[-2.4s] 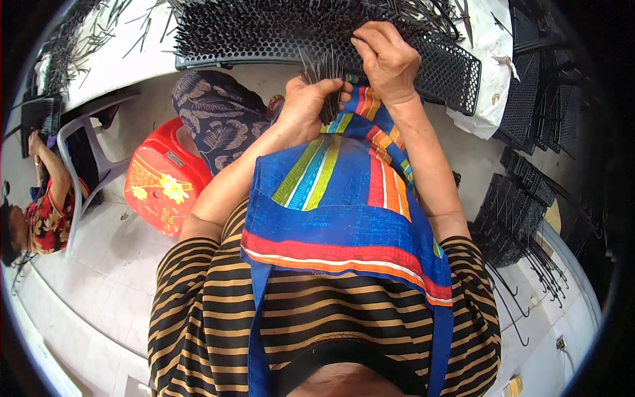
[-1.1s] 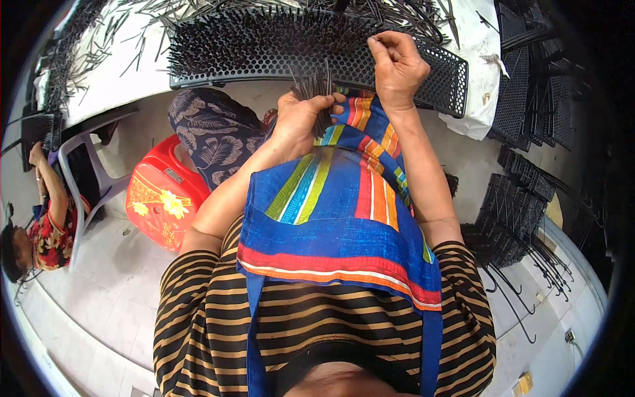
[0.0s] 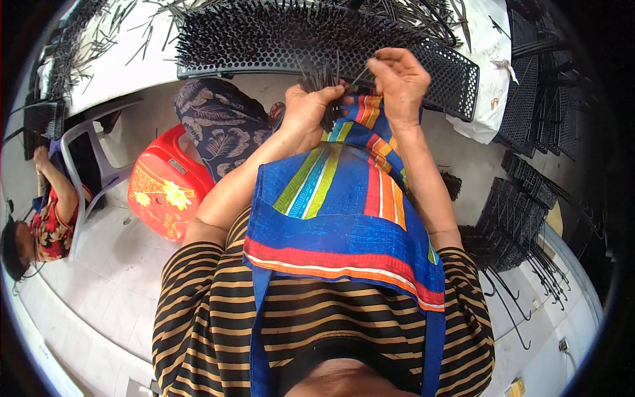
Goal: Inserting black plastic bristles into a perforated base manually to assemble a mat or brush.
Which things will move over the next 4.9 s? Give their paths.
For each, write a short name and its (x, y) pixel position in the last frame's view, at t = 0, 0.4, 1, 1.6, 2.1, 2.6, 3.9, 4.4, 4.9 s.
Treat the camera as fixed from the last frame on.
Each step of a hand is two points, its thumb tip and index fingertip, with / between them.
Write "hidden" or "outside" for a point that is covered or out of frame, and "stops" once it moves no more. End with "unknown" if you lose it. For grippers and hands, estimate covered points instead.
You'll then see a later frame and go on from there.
bundle of black plastic bristles: (325, 90) (327, 91) (328, 93) (325, 93) (323, 91) (326, 94) (324, 95) (316, 97) (280, 93)
black plastic bristle: (359, 77) (381, 39) hidden hidden hidden hidden hidden hidden hidden
left hand: (342, 90)/(345, 85) (341, 95)/(344, 89) (343, 94)/(346, 87) (338, 92)/(342, 87) (336, 92)/(340, 85) (339, 92)/(341, 87) (339, 95)/(342, 91) (332, 95)/(335, 86) (290, 88)/(296, 86)
right hand: (369, 63)/(372, 58) (380, 41)/(385, 36) (361, 60)/(367, 54) (353, 46)/(358, 44) (374, 47)/(379, 43) (361, 53)/(363, 48) (371, 53)/(374, 50) (338, 76)/(341, 67) (295, 35)/(301, 28)

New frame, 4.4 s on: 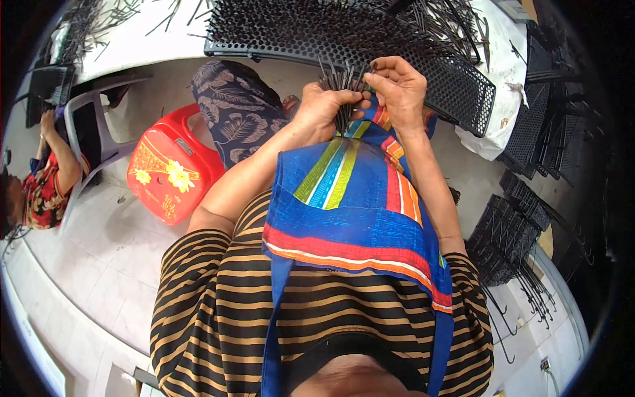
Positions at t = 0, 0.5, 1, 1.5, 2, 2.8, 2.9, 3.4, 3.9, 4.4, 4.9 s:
bundle of black plastic bristles: (342, 92) (306, 83) (305, 82) (308, 83) (311, 82) (317, 86) (330, 89) (315, 104) (316, 97) (322, 84) (315, 82)
left hand: (358, 93)/(362, 85) (318, 79)/(324, 78) (318, 78)/(322, 74) (320, 82)/(324, 75) (323, 79)/(330, 76) (331, 85)/(337, 82) (340, 98)/(345, 95) (328, 107)/(332, 106) (330, 97)/(333, 89) (335, 89)/(339, 82) (329, 85)/(333, 80)
right hand: (368, 75)/(371, 67) (333, 28)/(341, 23) (324, 41)/(324, 34) (349, 28)/(355, 27) (335, 41)/(336, 34) (359, 33)/(366, 30) (361, 31)/(368, 26) (339, 56)/(340, 46) (341, 79)/(345, 73) (374, 46)/(383, 40) (352, 42)/(355, 38)

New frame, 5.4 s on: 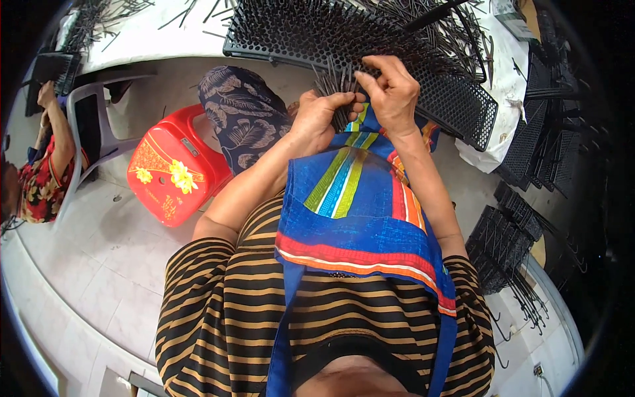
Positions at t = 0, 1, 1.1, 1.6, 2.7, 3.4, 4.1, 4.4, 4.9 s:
bundle of black plastic bristles: (337, 93) (336, 96) (341, 96) (339, 98) (343, 93) (350, 94) (350, 98) (355, 104) (350, 107)
black plastic bristle: hidden (359, 83) (365, 78) (388, 53) hidden hidden hidden hidden hidden
black plastic bristle: hidden hidden hidden hidden hidden hidden hidden (372, 84) (412, 65)
left hand: (351, 95)/(354, 90) (350, 93)/(352, 91) (356, 95)/(357, 92) (353, 97)/(357, 91) (360, 94)/(362, 88) (364, 94)/(368, 92) (360, 97)/(363, 95) (366, 98)/(371, 95) (364, 104)/(365, 100)
right hand: (363, 73)/(363, 63) (369, 78)/(370, 66) (369, 74)/(369, 64) (387, 54)/(395, 48) (389, 74)/(395, 67) (378, 83)/(383, 70) (397, 64)/(402, 61) (381, 85)/(385, 76) (410, 67)/(418, 64)

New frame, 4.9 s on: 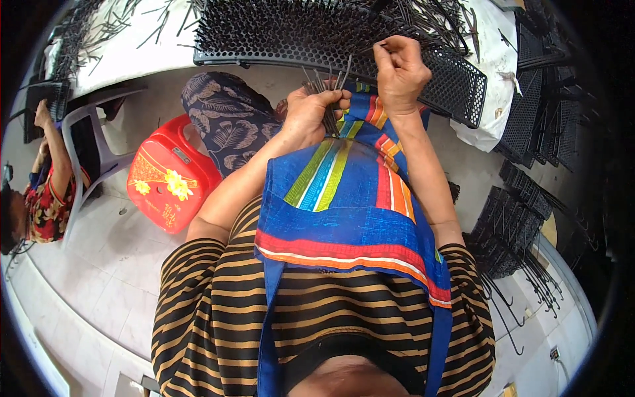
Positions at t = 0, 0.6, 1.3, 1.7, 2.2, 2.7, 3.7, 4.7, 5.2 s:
bundle of black plastic bristles: (325, 97) (327, 98) (341, 95) (337, 93) (348, 94) (340, 92) (291, 93) stops
left hand: (339, 92)/(340, 88) (345, 94)/(345, 89) (353, 96)/(358, 93) (347, 92)/(355, 88) (363, 94)/(369, 91) (351, 94)/(357, 88) (299, 85)/(302, 76) (295, 86)/(298, 83) (296, 85)/(297, 81)
right hand: (381, 47)/(388, 44) (380, 59)/(388, 54) (365, 83)/(366, 71) (393, 55)/(397, 53) (372, 82)/(376, 73) (391, 53)/(396, 50) (319, 45)/(325, 31) (304, 31)/(300, 23) (299, 46)/(292, 40)

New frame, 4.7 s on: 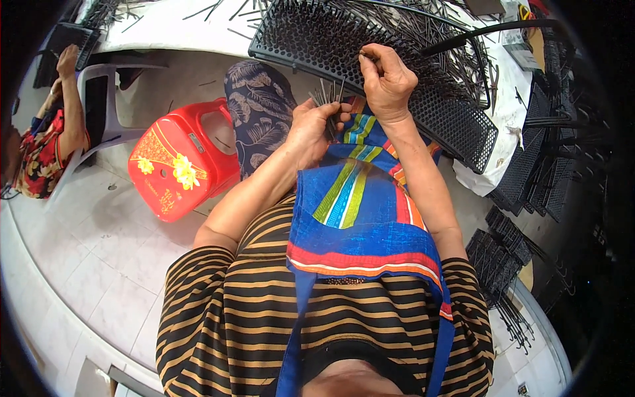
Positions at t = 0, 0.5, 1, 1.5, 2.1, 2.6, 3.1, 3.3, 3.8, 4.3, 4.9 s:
bundle of black plastic bristles: (328, 107) (329, 108) (330, 104) (335, 106) (336, 107) (338, 108) (342, 111) stops
black plastic bristle: hidden (343, 83) (385, 61) hidden hidden hidden hidden hidden hidden hidden hidden
left hand: (337, 103)/(340, 101) (339, 103)/(340, 100) (338, 100)/(340, 92) (343, 98)/(342, 92) (345, 100)/(348, 95) (348, 97)/(352, 96) (349, 103)/(354, 97) (350, 105)/(354, 99) (355, 104)/(361, 100) (352, 108)/(357, 102) (351, 110)/(352, 106)
right hand: (365, 56)/(367, 49) (355, 69)/(351, 61) (380, 64)/(387, 59) (358, 71)/(361, 63) (380, 59)/(388, 54) (365, 86)/(369, 78) (386, 64)/(394, 62) (380, 64)/(386, 60) (369, 80)/(370, 70) (387, 73)/(393, 70) (393, 70)/(397, 67)

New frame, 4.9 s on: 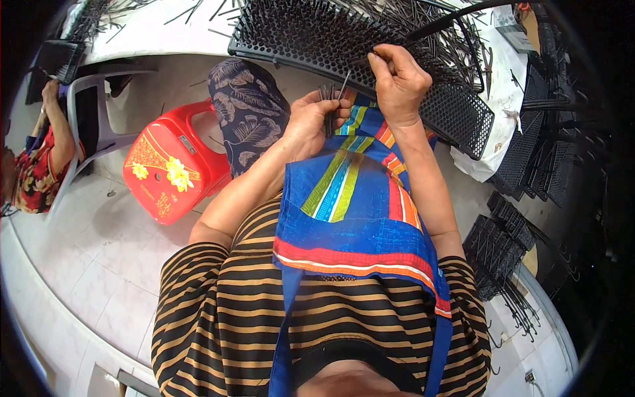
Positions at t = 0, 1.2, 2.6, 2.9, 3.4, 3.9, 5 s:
bundle of black plastic bristles: (330, 105) (339, 99) (349, 100) (347, 99) (349, 97) hidden hidden
black plastic bristle: hidden hidden (359, 90) (395, 73) hidden hidden hidden
black plastic bristle: hidden hidden hidden hidden hidden (349, 94) (385, 93)
left hand: (336, 101)/(338, 96) (345, 99)/(353, 93) (352, 106)/(357, 98) (352, 104)/(356, 96) (351, 104)/(355, 99) (353, 103)/(358, 99) (370, 112)/(375, 105)
right hand: (375, 56)/(379, 53) (366, 73)/(366, 64) (371, 81)/(373, 71) (392, 75)/(398, 70) (378, 71)/(380, 65) (402, 74)/(406, 72) (395, 85)/(400, 82)

